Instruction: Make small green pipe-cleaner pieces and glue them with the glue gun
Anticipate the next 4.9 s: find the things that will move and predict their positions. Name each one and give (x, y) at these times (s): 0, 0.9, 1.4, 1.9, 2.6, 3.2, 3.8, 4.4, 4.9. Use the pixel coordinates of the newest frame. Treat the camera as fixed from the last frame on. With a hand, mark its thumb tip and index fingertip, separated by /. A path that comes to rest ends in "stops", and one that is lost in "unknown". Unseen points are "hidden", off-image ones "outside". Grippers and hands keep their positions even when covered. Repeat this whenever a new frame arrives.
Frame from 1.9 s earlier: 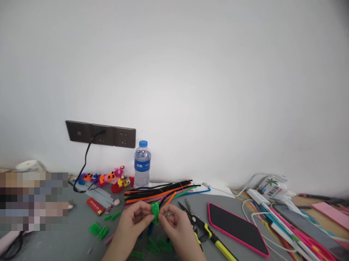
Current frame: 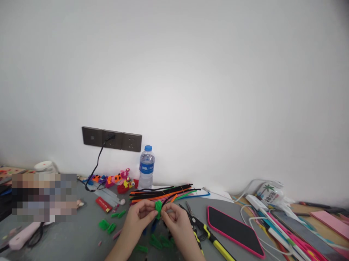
right hand: (158, 210)/(162, 215) (159, 209)/(164, 213) (158, 209)/(163, 214) (158, 210)/(163, 215) (158, 210)/(163, 216) (158, 209)/(163, 215) (158, 209)/(163, 215) (158, 209)/(164, 215) (163, 204)/(166, 210)

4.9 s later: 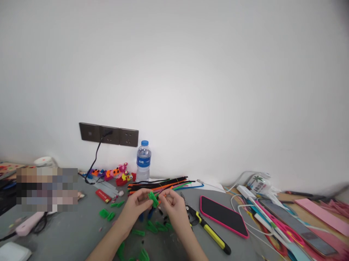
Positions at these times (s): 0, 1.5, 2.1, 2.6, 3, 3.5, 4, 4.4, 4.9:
small folded green pipe-cleaner piece: (153, 199) (157, 193) stops
right hand: (159, 194)/(162, 200) (161, 194)/(162, 192) (158, 197)/(158, 193) stops

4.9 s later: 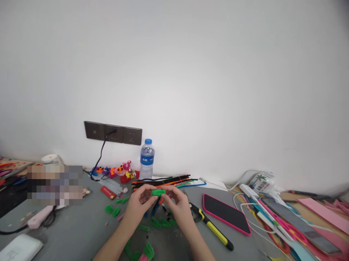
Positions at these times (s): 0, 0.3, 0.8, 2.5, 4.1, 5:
small folded green pipe-cleaner piece: (159, 192) (157, 192) (159, 194) (163, 197) (147, 180) (145, 182)
pink hot glue gun: (61, 199) (61, 199) (61, 199) hidden hidden (167, 192)
left hand: (156, 196)/(156, 191) (155, 195)/(155, 194) (157, 197)/(157, 195) (158, 202)/(160, 199) (146, 183)/(145, 181) (144, 183)/(144, 181)
right hand: (162, 193)/(161, 190) (163, 192)/(162, 184) (111, 224)/(100, 218) unknown

